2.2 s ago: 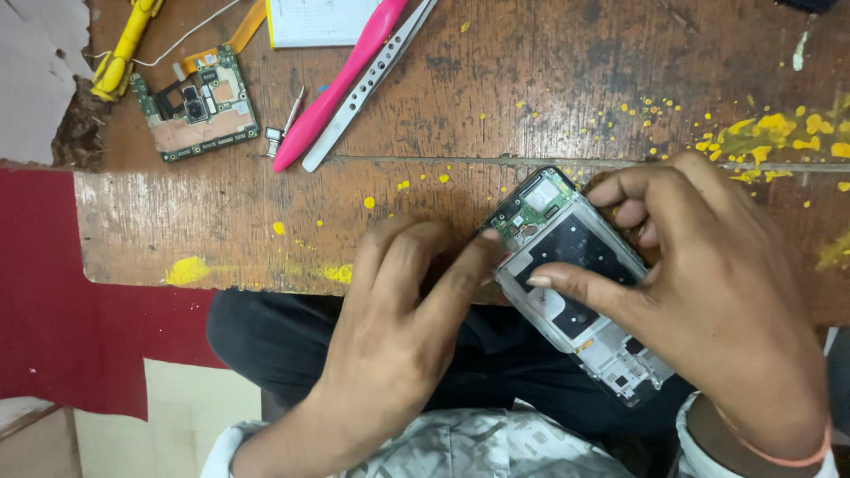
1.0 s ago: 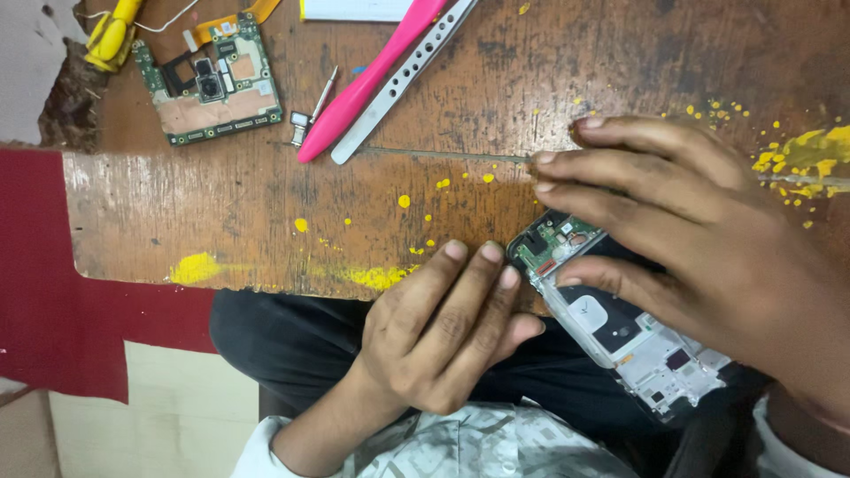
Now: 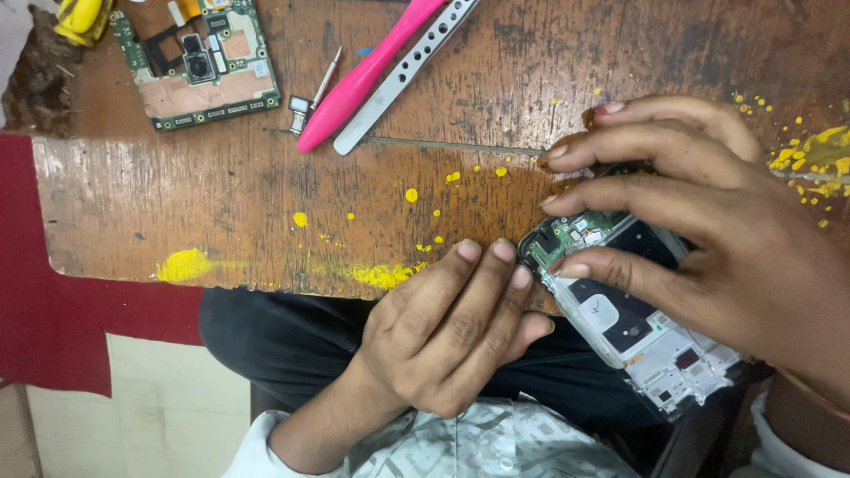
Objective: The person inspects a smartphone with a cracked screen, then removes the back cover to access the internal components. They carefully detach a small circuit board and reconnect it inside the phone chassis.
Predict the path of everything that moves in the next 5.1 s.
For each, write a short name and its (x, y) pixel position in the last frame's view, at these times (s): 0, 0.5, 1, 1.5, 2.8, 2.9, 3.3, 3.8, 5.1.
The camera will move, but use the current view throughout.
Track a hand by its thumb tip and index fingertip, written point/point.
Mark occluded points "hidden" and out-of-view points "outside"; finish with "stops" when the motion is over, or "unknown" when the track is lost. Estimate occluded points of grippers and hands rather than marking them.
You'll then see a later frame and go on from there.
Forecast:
opened smartphone chassis with cracked screen: (631, 295) (632, 296) (640, 297) (648, 288) (655, 293) (656, 293) (650, 292) (651, 292) (652, 300)
left hand: (535, 302)/(522, 264) (561, 314)/(500, 251) (525, 309)/(541, 247) (542, 305)/(553, 253) (551, 292)/(541, 255) (549, 291)/(538, 253) (564, 297)/(539, 248) (580, 307)/(531, 239) (565, 318)/(536, 257)
right hand: (573, 290)/(555, 212) (578, 289)/(556, 209) (589, 281)/(553, 213) (587, 267)/(561, 207) (588, 268)/(564, 201) (590, 270)/(564, 201) (583, 270)/(561, 202) stops

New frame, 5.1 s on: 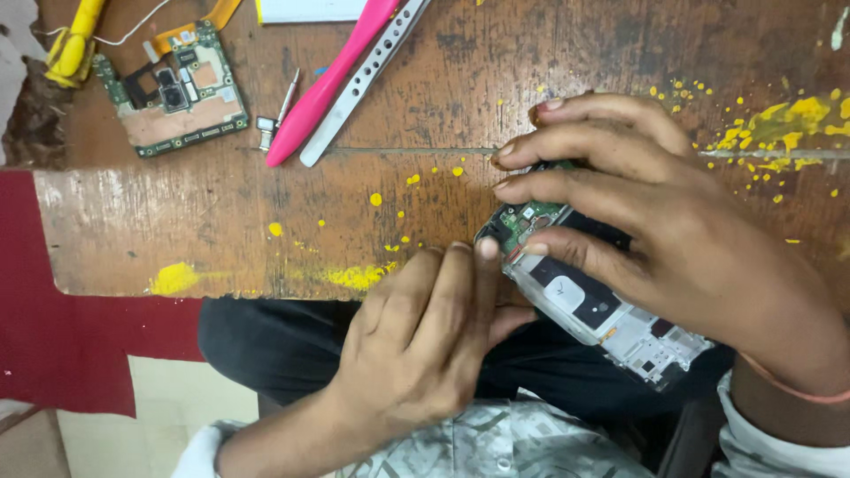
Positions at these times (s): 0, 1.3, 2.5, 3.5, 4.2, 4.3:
opened smartphone chassis with cracked screen: (595, 276) (598, 281) (580, 172) (545, 156) (534, 159) (533, 154)
left hand: (522, 301)/(486, 243) (535, 335)/(478, 237) (621, 236)/(677, 119) (644, 143)/(667, 124) (628, 138)/(662, 116) (610, 139)/(683, 97)
right hand: (532, 258)/(511, 196) (532, 251)/(511, 190) (703, 175)/(720, 127) (730, 129)/(729, 108) (722, 140)/(711, 127) (719, 145)/(722, 125)

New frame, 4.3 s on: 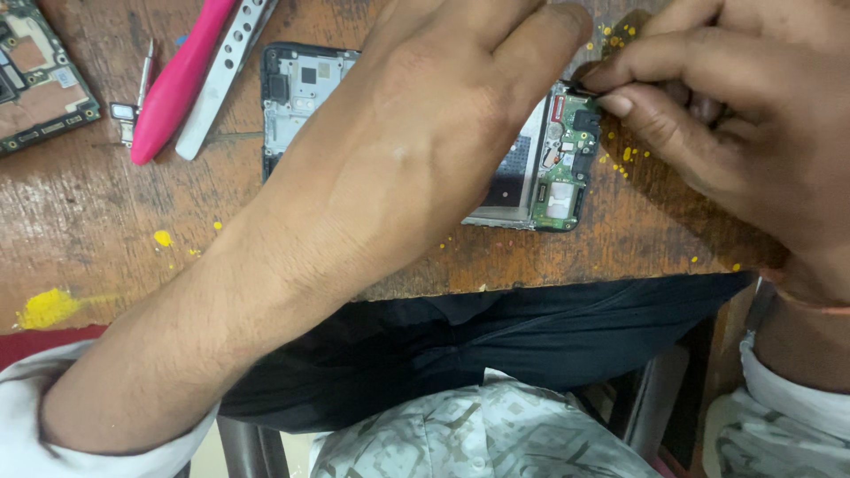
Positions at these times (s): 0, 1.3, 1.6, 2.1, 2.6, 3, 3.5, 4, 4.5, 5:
opened smartphone chassis with cracked screen: (430, 138) (440, 125) (463, 96) outside outside outside (469, 121) (436, 141) (428, 170) (423, 166)
left hand: (493, 104)/(549, 43) (409, 215)/(442, 167) (451, 192)/(474, 148) outside outside outside (503, 226)/(572, 134) (462, 267)/(486, 193) (539, 169)/(549, 132) (509, 167)/(540, 130)
right hand: (617, 104)/(614, 82) (566, 241)/(565, 110) (605, 266)/(594, 97) (661, 97)/(653, 53) (666, 136)/(673, 40) (655, 157)/(661, 69) (642, 149)/(624, 123) (612, 176)/(638, 90) (604, 141)/(611, 118) (606, 136)/(610, 117)

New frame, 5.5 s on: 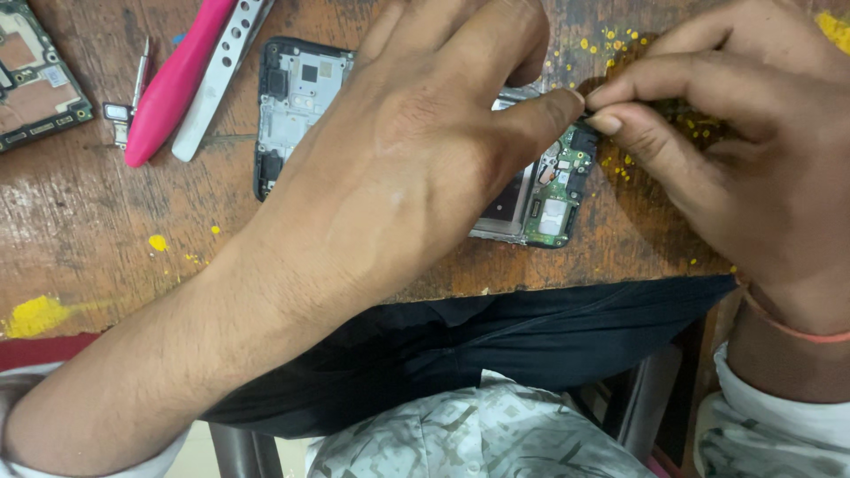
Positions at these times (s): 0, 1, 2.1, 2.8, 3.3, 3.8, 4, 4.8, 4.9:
left hand: (523, 156)/(564, 101) (514, 165)/(547, 111) (518, 174)/(524, 121) (513, 198)/(528, 108) (516, 210)/(534, 131) (517, 188)/(531, 138) (522, 197)/(546, 112) (527, 182)/(562, 116) (523, 183)/(565, 114)
right hand: (613, 121)/(616, 104) (624, 143)/(610, 118) (617, 165)/(596, 116) (615, 161)/(597, 122) (621, 208)/(603, 159) (609, 162)/(595, 120) (607, 177)/(599, 120) (616, 167)/(608, 124) (616, 168)/(612, 119)

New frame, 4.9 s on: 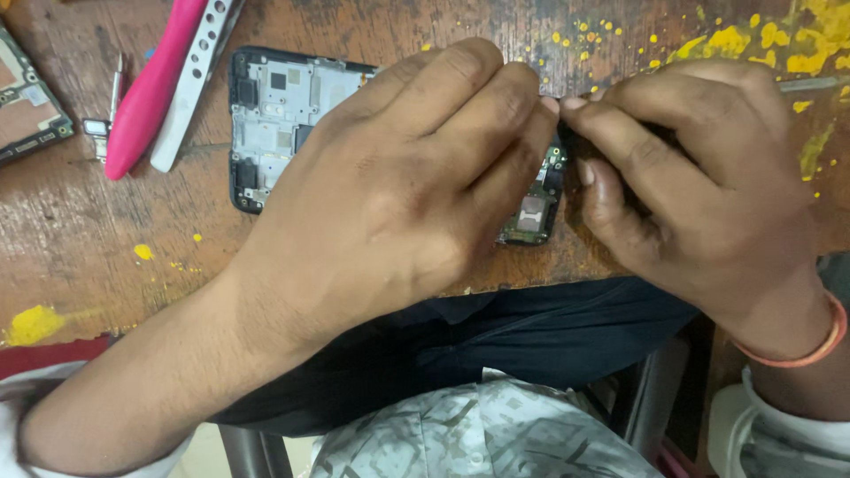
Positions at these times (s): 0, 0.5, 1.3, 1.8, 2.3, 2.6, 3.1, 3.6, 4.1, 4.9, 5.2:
opened smartphone chassis with cracked screen: (401, 146) (396, 145) (398, 143) (399, 148) (393, 144) (403, 144) (391, 145) (397, 154) (401, 164) (388, 162) (392, 160)
left hand: (482, 182)/(516, 112) (487, 171)/(499, 119) (479, 185)/(513, 120) (493, 179)/(506, 140) (491, 185)/(497, 116) (495, 186)/(520, 116) (525, 189)/(524, 110) (515, 180)/(543, 126) (463, 157)/(530, 119) (465, 176)/(513, 134) (460, 166)/(497, 137)
right hand: (586, 163)/(578, 113) (586, 157)/(572, 109) (592, 156)/(563, 113) (587, 152)/(576, 111) (592, 171)/(566, 110) (584, 168)/(574, 112) (602, 160)/(581, 107) (584, 154)/(577, 109) (590, 146)/(591, 125) (582, 156)/(575, 137) (579, 160)/(573, 137)

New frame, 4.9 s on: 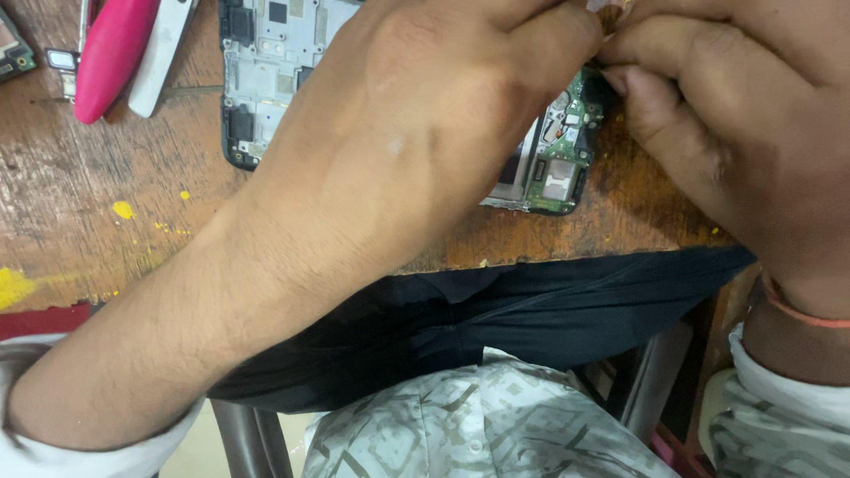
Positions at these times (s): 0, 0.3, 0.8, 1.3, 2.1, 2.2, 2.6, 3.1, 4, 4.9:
opened smartphone chassis with cracked screen: (409, 101) (413, 99) (414, 103) (415, 104) (410, 98) (408, 99) (415, 102) (407, 95) (411, 79) (420, 91)
left hand: (505, 104)/(565, 47) (499, 92)/(546, 52) (492, 89)/(538, 64) (501, 84)/(556, 57) (500, 91)/(532, 82) (495, 90)/(546, 61) (523, 132)/(526, 91) (528, 154)/(535, 49) (530, 135)/(526, 46) (533, 124)/(563, 42)
right hand: (618, 100)/(614, 76) (615, 105)/(611, 77) (618, 110)/(613, 77) (624, 120)/(617, 83) (628, 129)/(619, 88) (627, 129)/(618, 88) (630, 136)/(620, 90) (642, 133)/(621, 81) (664, 86)/(626, 51) (638, 83)/(626, 56)

